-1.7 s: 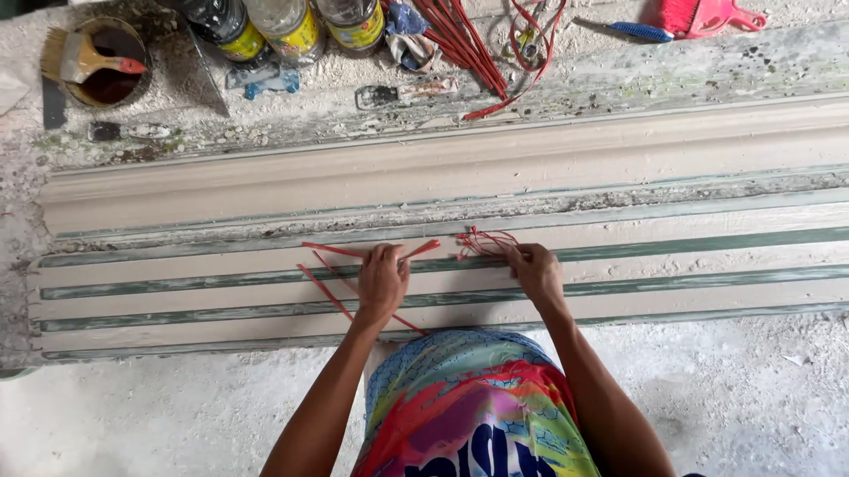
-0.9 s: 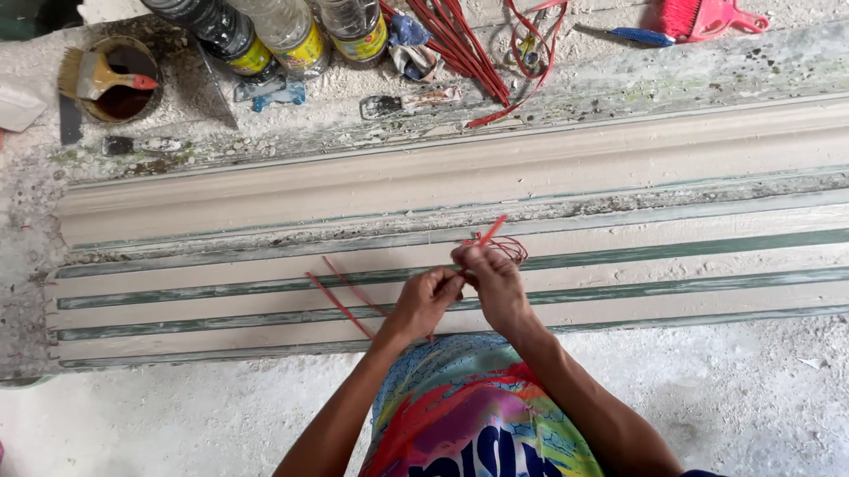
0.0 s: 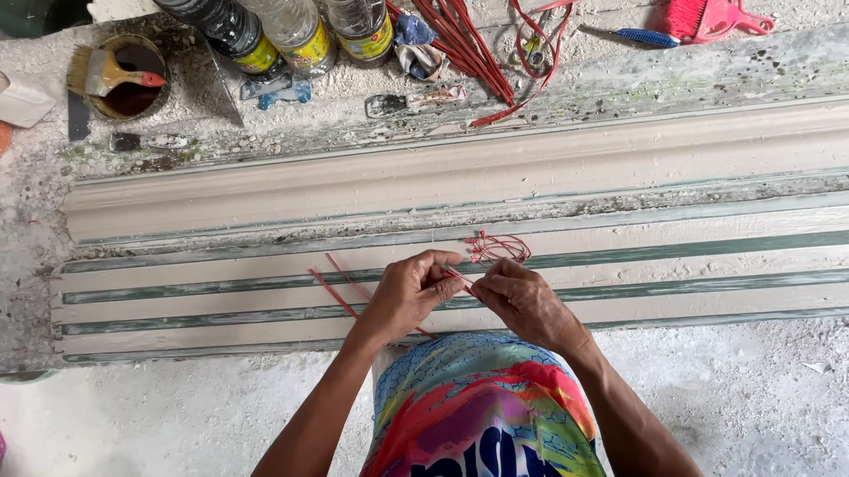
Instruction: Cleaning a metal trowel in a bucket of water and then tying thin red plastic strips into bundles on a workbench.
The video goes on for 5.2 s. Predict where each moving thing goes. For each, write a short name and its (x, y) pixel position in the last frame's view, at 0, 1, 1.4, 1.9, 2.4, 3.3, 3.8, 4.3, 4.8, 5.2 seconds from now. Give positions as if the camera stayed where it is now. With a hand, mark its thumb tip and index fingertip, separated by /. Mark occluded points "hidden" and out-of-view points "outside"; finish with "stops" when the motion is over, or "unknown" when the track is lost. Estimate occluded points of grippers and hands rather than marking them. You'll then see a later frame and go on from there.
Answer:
thin red plastic strip: (459, 277) (468, 281) (471, 283) (479, 281) (475, 284) (475, 290) (490, 275) (452, 281) (454, 284) (461, 286)
left hand: (460, 283)/(457, 260) (465, 278)/(462, 286) (469, 277)/(460, 291) (475, 296)/(464, 275) (471, 285)/(475, 280) (451, 268)/(457, 271) (493, 298)/(477, 292) (441, 265)/(428, 266) (436, 271)/(424, 269) (443, 282)/(438, 286)
right hand: (477, 296)/(476, 291) (469, 301)/(470, 293) (478, 291)/(476, 288) (485, 285)/(487, 278) (481, 289)/(480, 280) (482, 324)/(468, 304) (486, 254)/(495, 254) (473, 295)/(470, 299) (473, 301)/(474, 307) (485, 281)/(483, 284)

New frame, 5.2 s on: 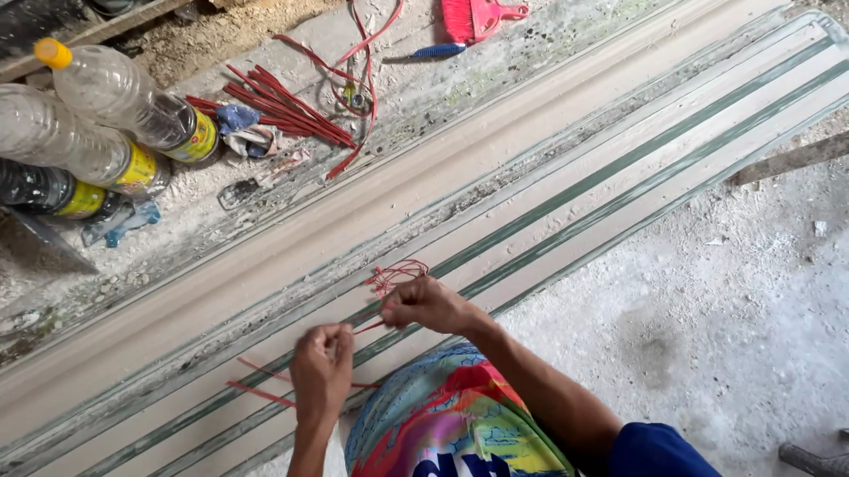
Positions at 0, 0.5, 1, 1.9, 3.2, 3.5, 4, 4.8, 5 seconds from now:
thin red plastic strip: (367, 327) (392, 314) (351, 301) (347, 302) (329, 300) stops
thin red plastic strip: (284, 379) (284, 379) (284, 379) (302, 379) (337, 308) (332, 320) (346, 322) stops
left hand: (353, 331)/(353, 336) (393, 337)/(394, 342) (353, 316)/(358, 319) (311, 375)/(309, 364) (341, 317)/(337, 317) (346, 317)/(338, 298) (340, 315)/(344, 316) (355, 319)/(354, 335) (348, 313)/(350, 316)
right hand: (387, 312)/(388, 315) (381, 291)/(397, 293) (368, 299)/(384, 306) (375, 290)/(386, 271) (370, 318)/(369, 314) (372, 328)/(374, 325) (379, 331)/(365, 309) (360, 328)/(360, 324) (367, 324)/(361, 318)

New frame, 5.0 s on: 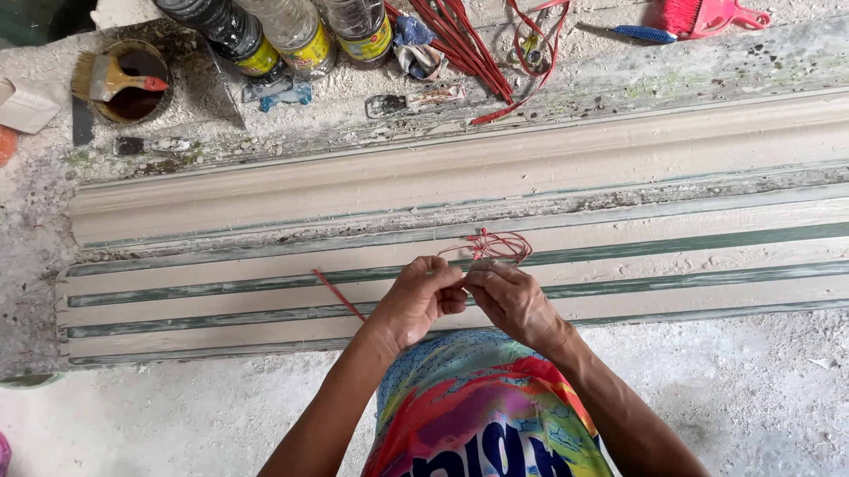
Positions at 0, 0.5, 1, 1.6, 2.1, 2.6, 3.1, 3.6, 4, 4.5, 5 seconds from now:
thin red plastic strip: (464, 277) (465, 275) (466, 274) (456, 276) (461, 265) (473, 279) (471, 291) (483, 282) (475, 275) (448, 286) (455, 284)
left hand: (453, 267)/(452, 270) (463, 277)/(461, 263) (461, 276)/(467, 274) (456, 280)/(444, 276) (449, 263)/(451, 268) (473, 283)/(466, 290) (462, 294)/(460, 297) (478, 294)/(478, 301) (459, 281)/(459, 282) (440, 259)/(435, 266) (442, 271)/(436, 277)
right hand: (472, 285)/(470, 278) (473, 278)/(477, 272) (473, 277)/(469, 267) (464, 284)/(485, 283) (480, 284)/(486, 277) (477, 271)/(481, 278) (485, 274)/(480, 277) (481, 262)/(489, 269) (472, 264)/(486, 277) (468, 279)/(469, 287) (477, 278)/(474, 284)

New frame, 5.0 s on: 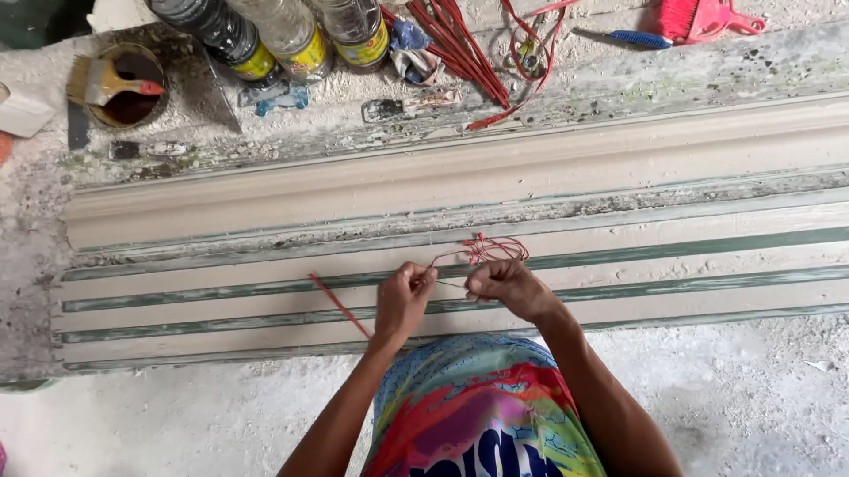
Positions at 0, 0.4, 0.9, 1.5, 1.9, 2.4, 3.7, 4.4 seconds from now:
thin red plastic strip: (450, 284) (448, 284) (446, 285) (477, 258) hidden hidden hidden hidden
thin red plastic strip: (342, 307) (342, 307) (342, 307) (339, 307) (340, 309) (339, 308) (413, 295) (454, 275)
left hand: (438, 271)/(432, 277) (486, 297)/(482, 303) (420, 277)/(420, 286) (352, 305)/(346, 316) (349, 307)/(345, 315) (337, 300)/(331, 308) (427, 249)/(429, 254) (428, 276)/(425, 275)
right hand: (472, 278)/(469, 284) (473, 259)/(490, 272) (473, 268)/(473, 280) (474, 265)/(484, 273) (444, 277)/(455, 279) (436, 285)/(446, 284) (424, 269)/(426, 277) (486, 273)/(484, 271)

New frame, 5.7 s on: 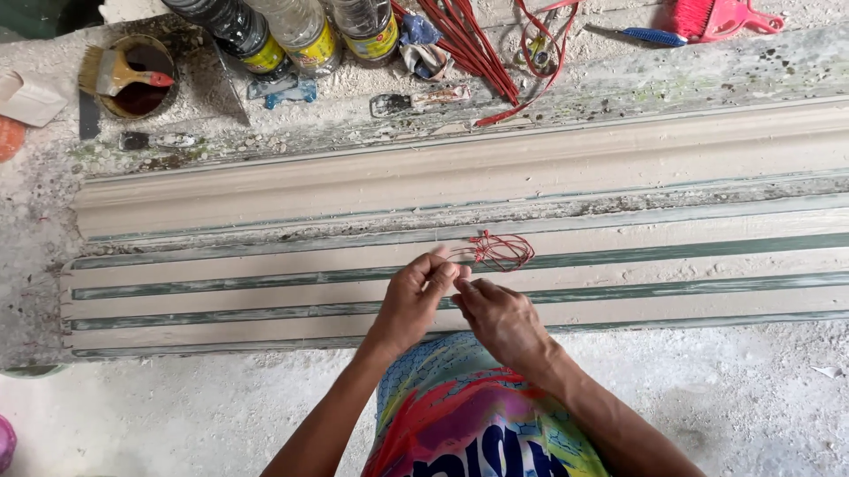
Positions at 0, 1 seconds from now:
thin red plastic strip: (460, 278) (476, 265)
left hand: (450, 267)/(456, 277) (473, 283)/(461, 270)
right hand: (461, 299)/(462, 283) (481, 267)/(485, 265)

